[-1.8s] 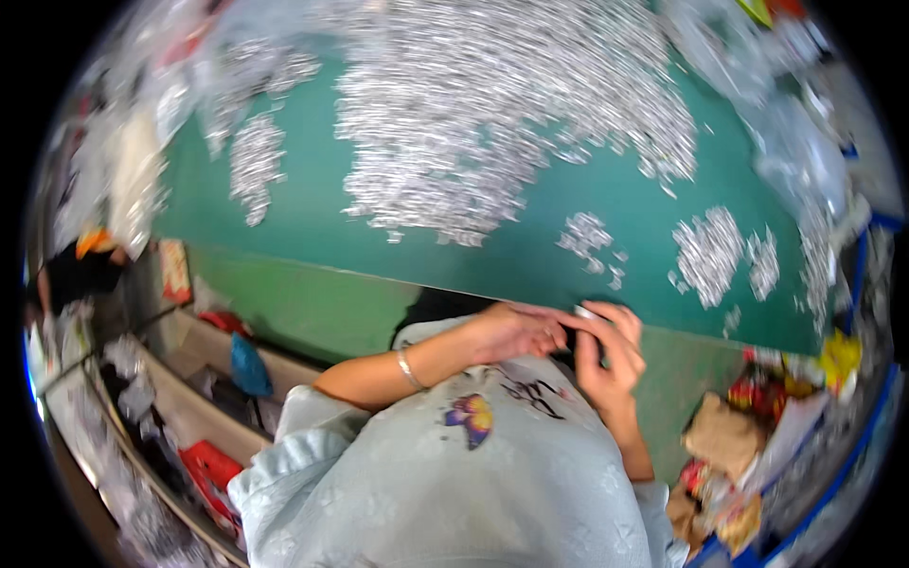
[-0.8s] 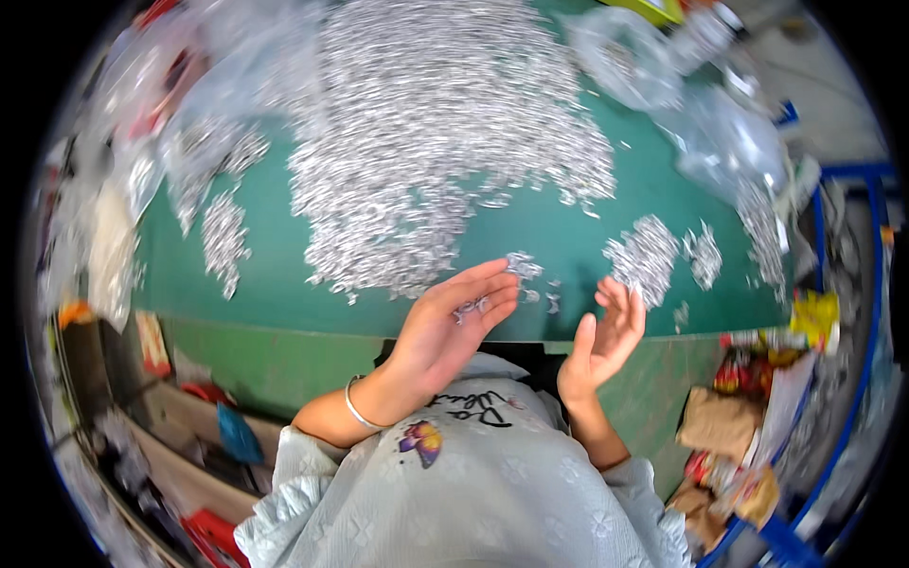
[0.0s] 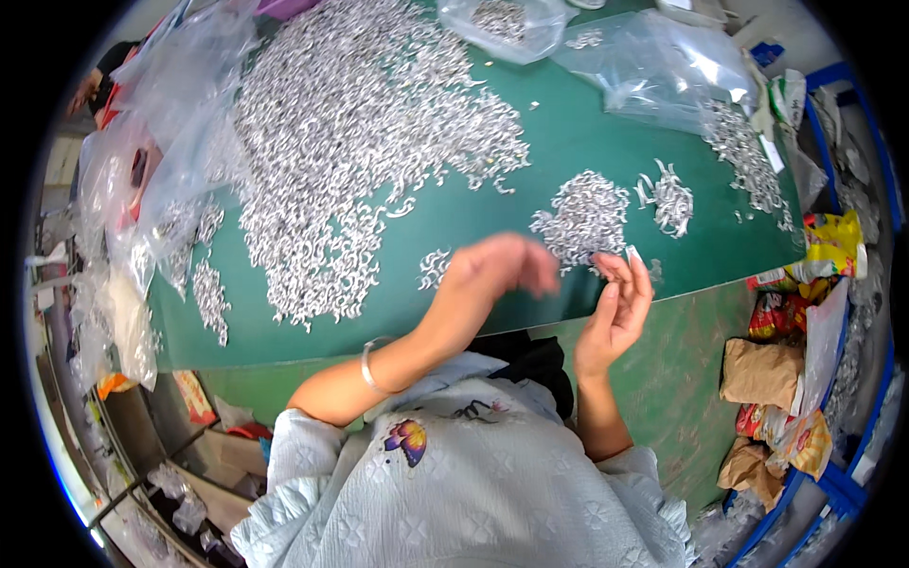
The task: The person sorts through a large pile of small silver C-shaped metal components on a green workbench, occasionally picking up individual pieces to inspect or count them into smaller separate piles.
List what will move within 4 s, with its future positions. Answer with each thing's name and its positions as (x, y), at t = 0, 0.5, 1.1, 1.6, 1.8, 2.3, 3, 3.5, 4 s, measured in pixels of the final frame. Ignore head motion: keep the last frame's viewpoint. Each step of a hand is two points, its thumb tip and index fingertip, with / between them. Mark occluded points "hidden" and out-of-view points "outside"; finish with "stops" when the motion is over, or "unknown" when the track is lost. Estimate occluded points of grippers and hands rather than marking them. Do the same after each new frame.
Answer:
small cluster of silver C-shaped pieces: (435, 267) (435, 267) (446, 290) (454, 307) (458, 307) (470, 302) (470, 302) (457, 306) (485, 340)
left hand: (519, 255)/(554, 272) (439, 332)/(445, 308) (465, 373)/(489, 370) (437, 305)/(493, 314) (439, 306)/(496, 317) (437, 305)/(500, 316) (439, 306)/(499, 312) (434, 306)/(490, 312) (467, 319)/(503, 319)
right hand: (607, 284)/(623, 252) (478, 327)/(481, 270) (449, 311)/(444, 241) (444, 327)/(432, 265) (452, 312)/(441, 259) (505, 305)/(498, 258) (492, 335)/(489, 280) (441, 337)/(430, 267) (455, 403)/(434, 364)

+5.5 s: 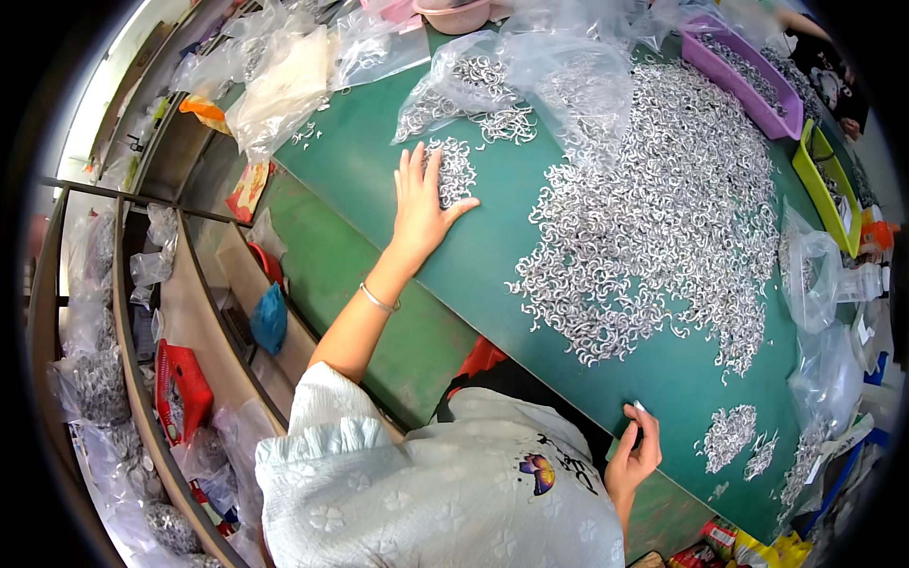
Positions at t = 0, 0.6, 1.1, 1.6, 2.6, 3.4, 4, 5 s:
left hand: (476, 205)/(434, 151) (554, 333)/(568, 290) (588, 366)/(631, 354) (591, 275)/(605, 266) (488, 121)/(494, 114) (604, 317)/(627, 304) (617, 286)/(634, 282) (593, 282)/(615, 276)
right hand: (633, 424)/(637, 407) (573, 372)/(601, 329) (651, 374)/(668, 350) (599, 378)/(611, 348) (644, 378)/(656, 359) (617, 378)/(636, 346) (690, 311)/(709, 289) (696, 317)/(713, 289)

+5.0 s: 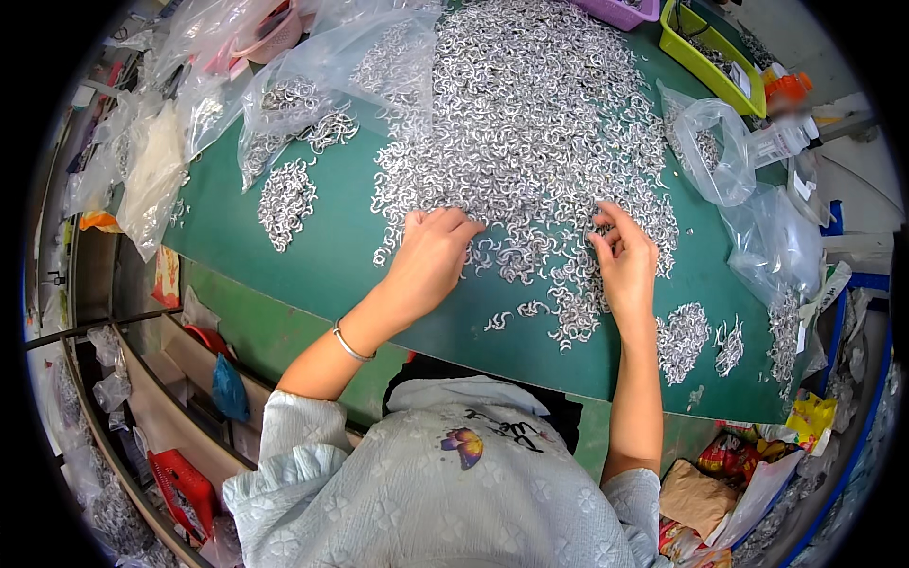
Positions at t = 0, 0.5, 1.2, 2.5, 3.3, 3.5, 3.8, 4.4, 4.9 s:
left hand: (462, 244)/(481, 231) (481, 232)/(498, 218) (516, 279)/(525, 283) (532, 276)/(548, 277) (494, 258)/(512, 247) (491, 256)/(506, 242) (459, 245)/(479, 229) (295, 166)/(309, 159) (454, 267)/(469, 238)
right hand: (592, 237)/(598, 203) (596, 234)/(609, 207) (558, 256)/(563, 229) (555, 276)/(556, 267) (710, 321)/(732, 312) (716, 324)/(734, 314) (733, 325)/(747, 316) (735, 318)/(737, 308) (640, 328)/(657, 301)

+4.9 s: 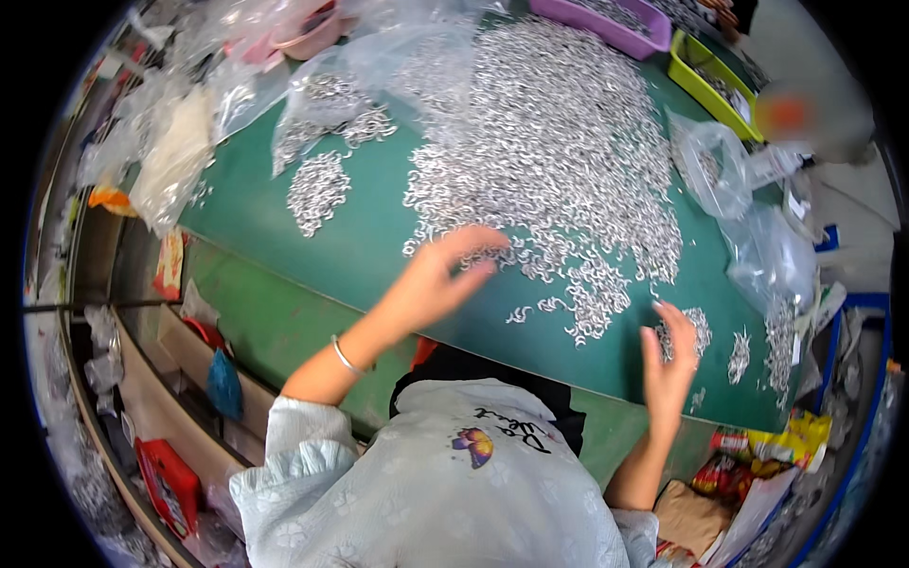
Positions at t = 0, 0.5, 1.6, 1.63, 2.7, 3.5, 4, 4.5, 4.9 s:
thin silver metal piece: hidden hidden hidden hidden (573, 257) (589, 268) stops
left hand: (484, 260)/(499, 234) (507, 305)/(529, 290) (550, 288)/(568, 281) (550, 288)/(566, 281) (563, 264)/(577, 251) (581, 287)/(592, 256) (572, 277)/(584, 263) (574, 272)/(583, 261) (574, 269)/(585, 260)
right hand: (648, 331)/(664, 306) (568, 309)/(582, 278) (603, 265)/(603, 242) (602, 265)/(603, 243) (575, 278)/(580, 249) (593, 276)/(603, 250) stops

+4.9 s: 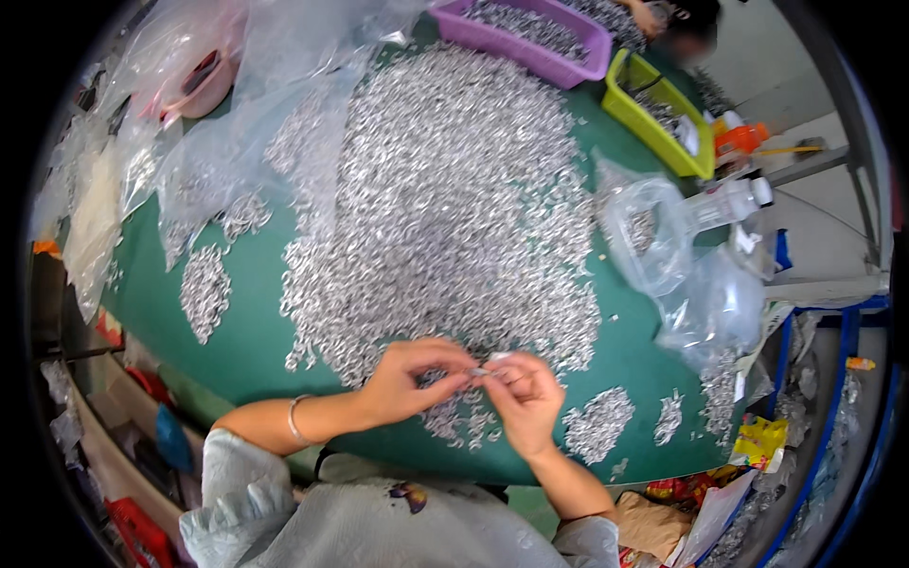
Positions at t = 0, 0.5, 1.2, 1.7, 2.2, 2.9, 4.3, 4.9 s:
thin silver metal piece: (480, 372) (477, 372) (476, 373) (472, 374) (472, 373) (479, 359) (500, 350) (509, 336)
left hand: (460, 376)/(473, 365) (454, 373)/(471, 367) (453, 373)/(471, 370) (456, 372)/(471, 369) (451, 368)/(471, 369) (456, 357)/(473, 355) (486, 343)/(499, 339) (574, 72)/(567, 65)
right hand: (485, 382)/(498, 357) (484, 382)/(494, 357) (482, 380)/(490, 359) (480, 381)/(489, 364) (480, 380)/(487, 366) (485, 363)/(490, 350) (503, 359)/(513, 343) (506, 343)/(519, 327)

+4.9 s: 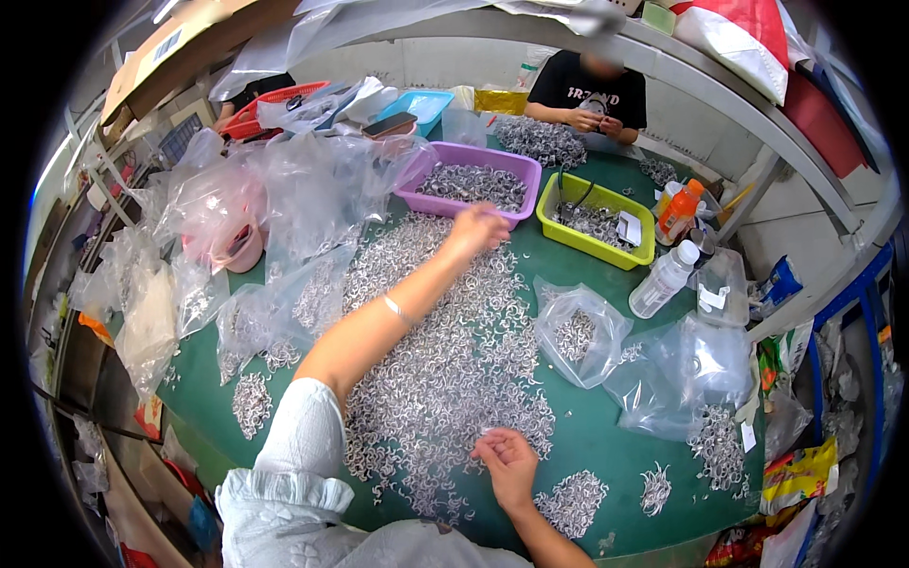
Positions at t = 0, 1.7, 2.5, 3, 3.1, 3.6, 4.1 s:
thin silver metal piece: (481, 439) (524, 526) hidden hidden hidden hidden hidden
left hand: (503, 222)/(502, 214) (511, 527)/(520, 514) (471, 523)/(485, 515) (419, 493)/(433, 490) (410, 483)/(424, 478) (414, 500)/(422, 487) (432, 517)/(438, 503)
right hand: (480, 444)/(489, 431) (525, 534)/(546, 522) (648, 489)/(660, 485) (501, 484)/(510, 461) (482, 482)/(491, 455) (448, 489)/(453, 457) (467, 514)/(466, 494)

